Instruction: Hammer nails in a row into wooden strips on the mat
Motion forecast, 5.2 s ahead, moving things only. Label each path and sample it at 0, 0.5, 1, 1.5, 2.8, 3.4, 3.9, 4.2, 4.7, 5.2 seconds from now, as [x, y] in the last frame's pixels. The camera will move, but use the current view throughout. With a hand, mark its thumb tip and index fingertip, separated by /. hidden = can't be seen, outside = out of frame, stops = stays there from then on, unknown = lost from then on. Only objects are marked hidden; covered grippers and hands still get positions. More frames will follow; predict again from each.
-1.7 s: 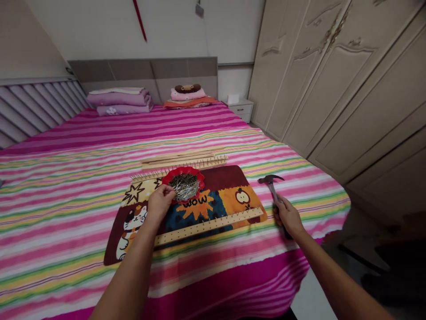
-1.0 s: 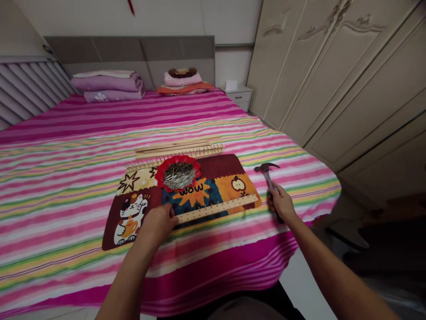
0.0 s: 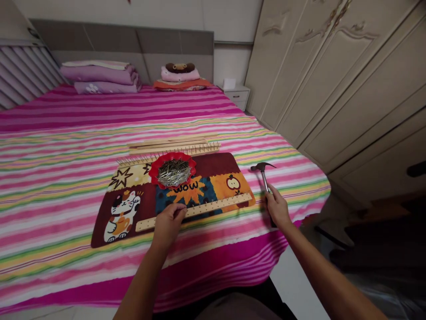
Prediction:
claw hammer: [268, 188] [213, 216] [210, 216] [258, 216] [253, 229] [247, 234] [246, 232] [245, 232] [241, 231] [205, 226]
metal nail: hidden hidden hidden hidden hidden hidden [169, 222] [176, 209] [180, 211] [181, 214]
left hand: [186, 209]/[186, 209] [187, 209]/[189, 211] [187, 210]/[189, 213] [167, 186]/[171, 184] [145, 255]/[145, 258] [163, 253]/[164, 254] [168, 225]/[166, 224] [178, 208]/[177, 208] [181, 208]/[179, 209] [180, 212]/[182, 212]
right hand: [266, 191]/[265, 183] [227, 229]/[214, 211] [224, 230]/[211, 212] [259, 224]/[259, 210] [254, 237]/[253, 219] [248, 244]/[247, 225] [248, 242]/[247, 222] [247, 243]/[245, 225] [245, 241]/[242, 223] [217, 239]/[205, 218]

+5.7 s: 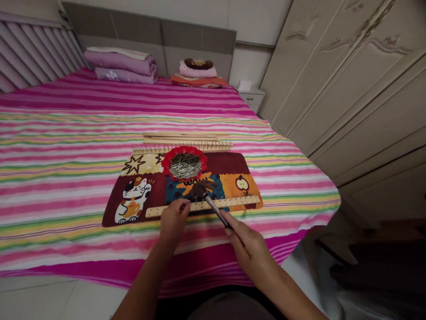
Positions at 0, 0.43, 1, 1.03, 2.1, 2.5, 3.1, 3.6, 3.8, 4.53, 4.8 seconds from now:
claw hammer: [220, 216] [250, 225] [248, 226] [248, 226] [238, 230] [230, 227] [205, 216] [234, 230] [241, 230] [239, 232] [235, 232]
metal nail: hidden hidden hidden hidden hidden hidden hidden hidden hidden [174, 184] [173, 200]
left hand: [189, 204]/[190, 204] [181, 184]/[183, 183] [183, 173]/[182, 176] [183, 173]/[182, 176] [183, 203]/[183, 203] [183, 204]/[184, 203] [182, 205]/[184, 208] [174, 181]/[177, 179] [176, 173]/[178, 175] [171, 185]/[173, 183] [172, 201]/[172, 197]
right hand: [230, 232]/[221, 210] [254, 237]/[249, 217] [253, 238]/[249, 219] [253, 238]/[248, 219] [246, 244]/[238, 223] [238, 242]/[230, 221] [216, 230]/[205, 209] [241, 244]/[233, 222] [246, 244]/[240, 222] [244, 245]/[237, 224] [243, 247]/[235, 225]

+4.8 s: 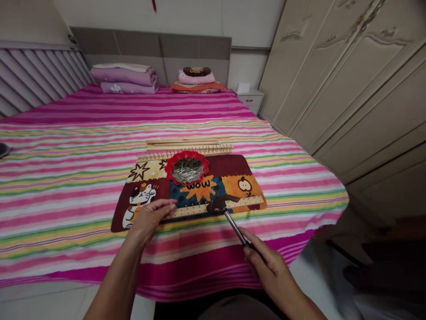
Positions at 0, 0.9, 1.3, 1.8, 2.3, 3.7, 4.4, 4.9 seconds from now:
claw hammer: [238, 233] [231, 232] [220, 227] [200, 216] [222, 244] [232, 244] [231, 244] [217, 232]
metal nail: hidden hidden hidden hidden hidden [166, 195] [170, 208] [174, 210]
left hand: [176, 205]/[175, 201] [180, 207]/[179, 205] [179, 209]/[180, 209] [180, 210]/[183, 212] [178, 210]/[180, 206] [166, 199]/[165, 193] [172, 209]/[170, 207] [173, 211]/[175, 211]
right hand: [246, 247]/[238, 226] [240, 248]/[230, 228] [229, 241]/[219, 221] [212, 231]/[200, 210] [234, 257]/[221, 235] [242, 261]/[233, 237] [240, 261]/[231, 239] [226, 248]/[216, 227]

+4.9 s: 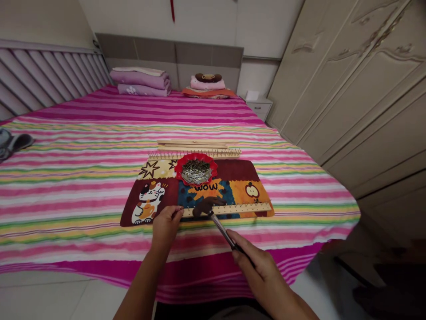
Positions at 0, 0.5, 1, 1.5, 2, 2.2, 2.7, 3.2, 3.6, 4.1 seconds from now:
claw hammer: [226, 235] [206, 220] [238, 249] [244, 247] [243, 249] [239, 251] [233, 253] [234, 253] [220, 240] [197, 222]
metal nail: hidden hidden hidden hidden [188, 171] [179, 188] [173, 207] [174, 207] [176, 210] [176, 211]
left hand: [182, 210]/[183, 210] [181, 211]/[182, 213] [177, 195]/[180, 192] [193, 177]/[194, 178] [188, 175]/[189, 172] [178, 191]/[179, 187] [174, 208]/[173, 204] [174, 207]/[174, 204] [175, 210]/[177, 209] [175, 211]/[174, 217]
right hand: [235, 251]/[225, 230] [216, 235]/[203, 213] [247, 265]/[236, 242] [254, 265]/[244, 240] [252, 266]/[241, 241] [250, 269]/[239, 244] [246, 275]/[235, 249] [246, 275]/[234, 249] [231, 257]/[221, 234] [207, 235]/[193, 214]

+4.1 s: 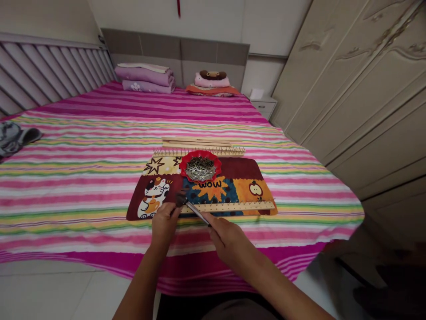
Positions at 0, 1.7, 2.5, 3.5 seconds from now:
claw hammer: [202, 218] [243, 262] [235, 268] [231, 270]
metal nail: hidden hidden [187, 172] [173, 205]
left hand: [179, 207]/[179, 212] [198, 175]/[200, 177] [188, 171]/[183, 171] [174, 203]/[170, 203]
right hand: [212, 231]/[199, 209] [253, 276]/[238, 262] [248, 286]/[233, 267] [243, 285]/[228, 265]

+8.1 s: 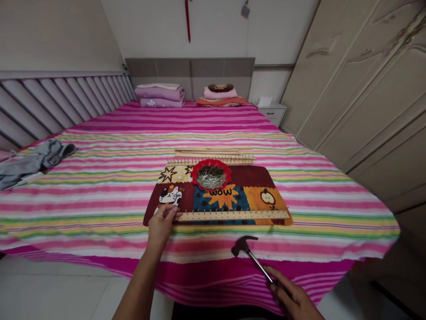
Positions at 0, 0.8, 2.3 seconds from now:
claw hammer: [264, 271] [250, 271] [254, 285]
left hand: [179, 206]/[176, 207] [180, 210]/[180, 210] [184, 220]/[182, 206]
right hand: [269, 283]/[262, 266] [259, 286]/[247, 265] [265, 304]/[250, 278]

